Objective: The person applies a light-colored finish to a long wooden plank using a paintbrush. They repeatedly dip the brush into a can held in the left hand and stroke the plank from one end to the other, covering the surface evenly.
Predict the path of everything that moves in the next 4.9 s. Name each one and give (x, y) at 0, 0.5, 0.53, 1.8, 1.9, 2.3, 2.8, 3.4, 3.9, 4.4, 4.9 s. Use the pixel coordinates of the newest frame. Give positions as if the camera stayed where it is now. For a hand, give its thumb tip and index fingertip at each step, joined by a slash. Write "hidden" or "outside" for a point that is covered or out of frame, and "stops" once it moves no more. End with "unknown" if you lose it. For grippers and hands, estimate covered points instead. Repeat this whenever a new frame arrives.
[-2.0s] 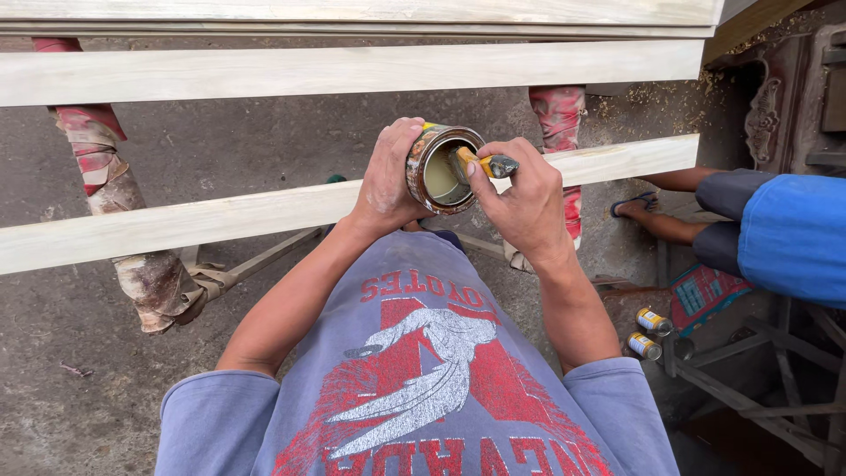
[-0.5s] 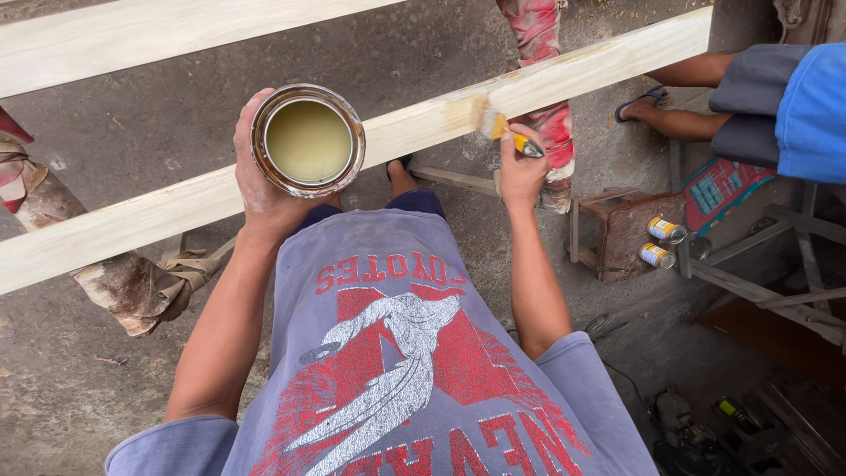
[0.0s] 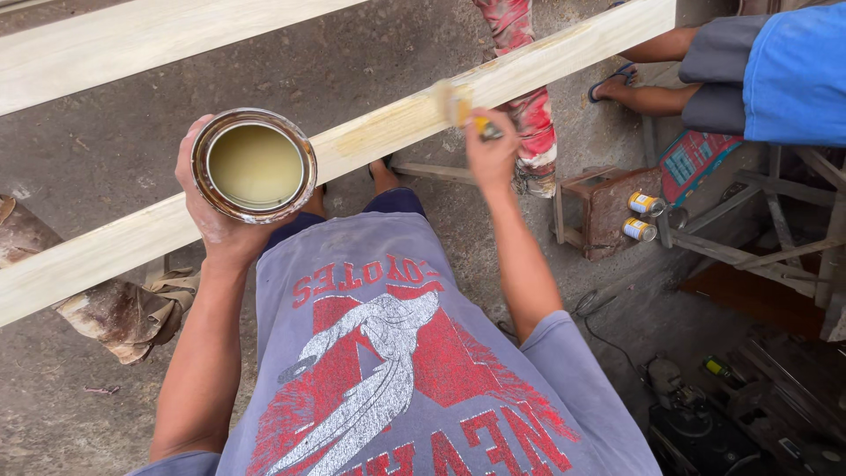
open metal can of finish with yellow label: (254, 167) (263, 155) (263, 153) (261, 140) (265, 137) (263, 137) (277, 142) (286, 146) (283, 150) (255, 174) (217, 193)
paintbrush with yellow handle: (468, 114) (539, 81) (559, 77) (625, 20) (665, 8) (653, 42) (675, 16) (576, 73) (606, 56) (671, 20) (485, 88)
left hand: (311, 192)/(201, 132) (318, 182)/(219, 129) (319, 181)/(220, 128) (328, 174)/(271, 138) (332, 173)/(273, 137) (333, 174)/(285, 142) (340, 182)/(283, 138) (348, 178)/(302, 141) (345, 181)/(280, 142) (321, 200)/(244, 168) (293, 214)/(214, 191)
right hand: (472, 119)/(476, 110) (542, 84)/(543, 79) (551, 79)/(553, 75) (629, 18)/(630, 17) outside (666, 37)/(659, 40) (673, 13)/(682, 10) (574, 73)/(580, 66) (593, 54)/(601, 48) (670, 22)/(679, 15) (482, 98)/(485, 90)

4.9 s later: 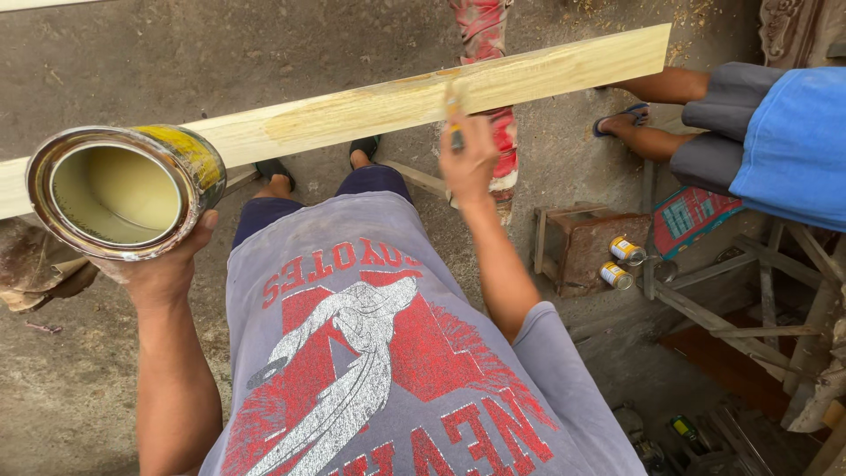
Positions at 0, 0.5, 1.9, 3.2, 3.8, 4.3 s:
open metal can of finish with yellow label: (124, 192) (53, 199) (61, 204) (199, 298) (125, 310) (6, 294)
paintbrush with yellow handle: (455, 116) (471, 124) (315, 162) (193, 318) (134, 335) (208, 232)
left hand: (214, 223)/(120, 189) (152, 232)/(12, 198) (151, 239)/outside (245, 308)/(108, 289) (182, 321)/(27, 305) (78, 311)/outside
right hand: (450, 126)/(454, 118) (463, 124)/(470, 119) (309, 175)/(316, 163) (185, 318)/(182, 312) (123, 333)/(130, 326) (208, 230)/(217, 217)

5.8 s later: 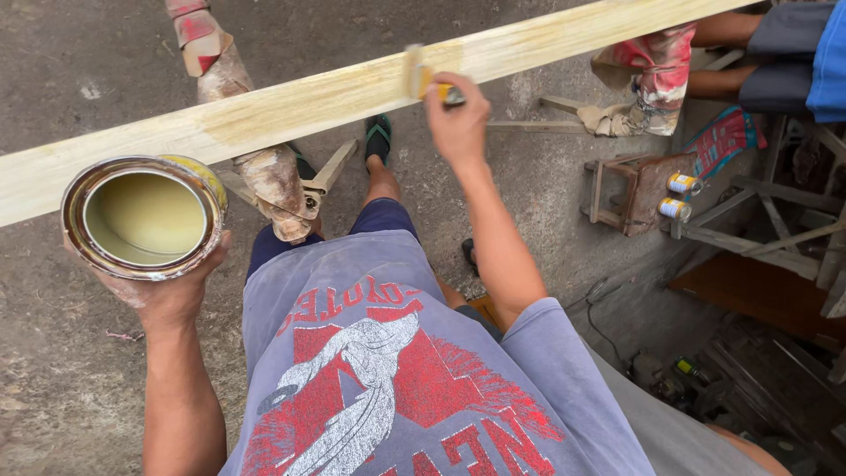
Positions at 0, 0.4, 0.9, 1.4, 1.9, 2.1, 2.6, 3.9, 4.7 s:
open metal can of finish with yellow label: (144, 217) (136, 207) (143, 198) (148, 201) (107, 236) (104, 244) (129, 230) (201, 231) (108, 420)
paintbrush with yellow handle: (432, 83) (571, 41) (497, 89) (365, 129) (424, 107) (282, 153) (426, 101) (598, 69) (169, 169)
left hand: (226, 247)/(87, 229) (224, 247)/(102, 218) (229, 234)/(129, 198) (231, 232)/(96, 205) (206, 250)/(35, 227) (202, 254)/(31, 241) (220, 253)/(171, 228) (272, 246)/(197, 222) (159, 406)/(42, 439)
right hand: (433, 88)/(436, 78) (569, 34)/(571, 30) (492, 92)/(497, 80) (363, 138)/(367, 128) (417, 119)/(420, 110) (280, 164)/(282, 154) (427, 104)/(432, 97) (594, 64)/(603, 60) (148, 163)/(146, 149)

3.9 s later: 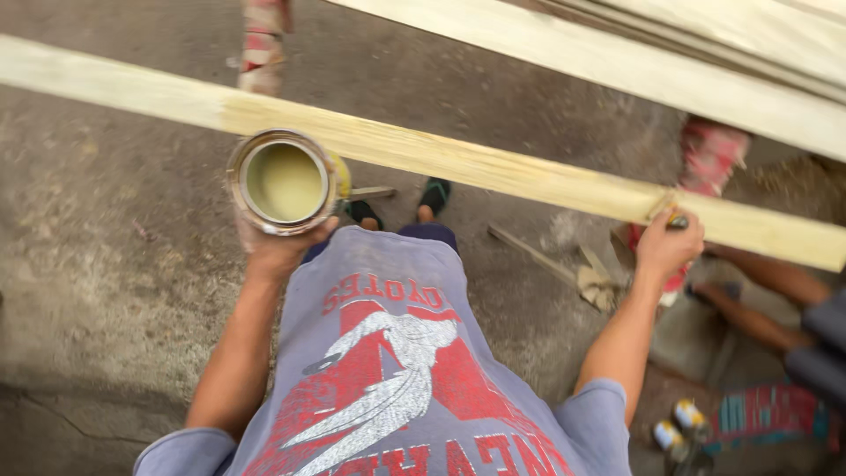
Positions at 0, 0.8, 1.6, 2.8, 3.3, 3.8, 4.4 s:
open metal can of finish with yellow label: (287, 181) (115, 297) outside outside outside outside outside
paintbrush with yellow handle: (670, 216) (288, 122) (57, 49) (142, 73) outside outside outside
left hand: (333, 222)/(288, 172) (163, 307)/(55, 283) outside outside outside outside outside
right hand: (669, 209)/(678, 210) (276, 110)/(281, 98) (43, 47)/(49, 40) (138, 71)/(154, 67) outside outside outside

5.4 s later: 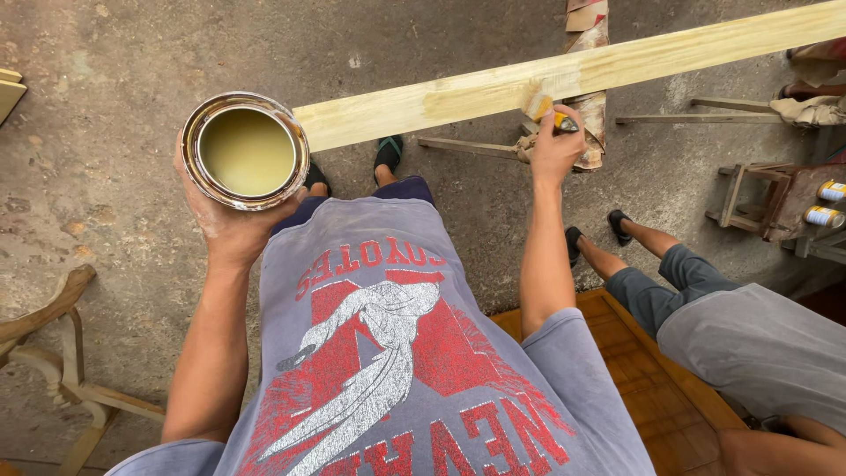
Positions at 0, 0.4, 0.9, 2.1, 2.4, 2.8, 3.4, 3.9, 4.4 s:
open metal can of finish with yellow label: (246, 151) (223, 165) (225, 176) (240, 158) (254, 156) (260, 144) (260, 154) (263, 161) (264, 160)
paintbrush with yellow handle: (549, 112) (366, 135) (354, 125) (589, 75) (565, 91) (552, 116) (516, 126) (398, 148) (395, 129)
left hand: (307, 194)/(196, 133) (291, 198)/(175, 148) (286, 209)/(168, 166) (306, 201)/(229, 153) (315, 198)/(230, 149) (324, 195)/(244, 139) (321, 203)/(243, 144) (323, 204)/(214, 140) (320, 202)/(209, 141)
right hand: (546, 113)/(550, 107) (365, 140)/(370, 130) (347, 129)/(353, 120) (594, 72)/(595, 74) (581, 85)/(585, 83) (565, 119)/(569, 113) (521, 126)/(524, 121) (393, 150)/(397, 142) (399, 130)/(403, 126)

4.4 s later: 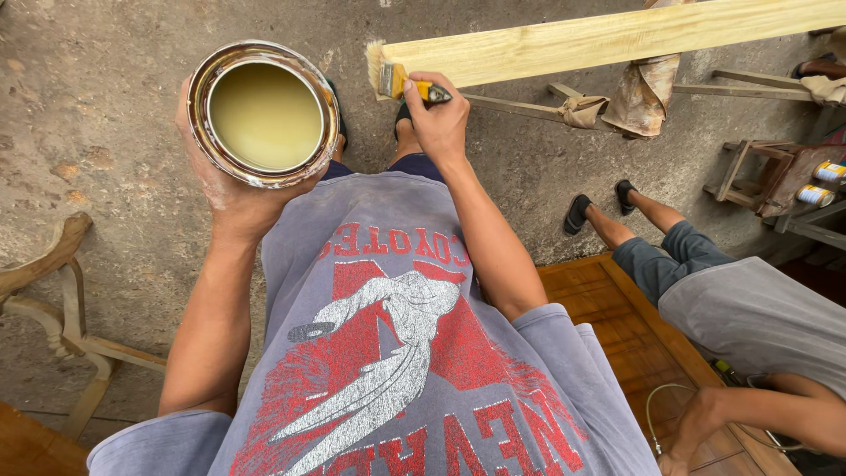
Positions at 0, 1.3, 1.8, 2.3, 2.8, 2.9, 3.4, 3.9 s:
open metal can of finish with yellow label: (263, 115) (256, 83) (299, 77) (417, 42) (583, 133) (591, 154) (643, 133) (729, 118)
paintbrush with yellow handle: (407, 83) (417, 72) (442, 71) (551, 193) (541, 285) (555, 294) (683, 283) outside
left hand: (326, 166)/(199, 91) (319, 146)/(235, 69) (346, 134)/(273, 36) (435, 113)/outside (543, 188)/(594, 74) (548, 195)/(605, 84) (612, 180)/(659, 75) (690, 183)/(727, 75)
right hand: (411, 84)/(416, 79) (419, 82)/(425, 70) (445, 83)/(451, 70) (559, 194)/(561, 187) (564, 279)/(563, 274) (574, 288)/(575, 284) (700, 296)/(698, 286) outside

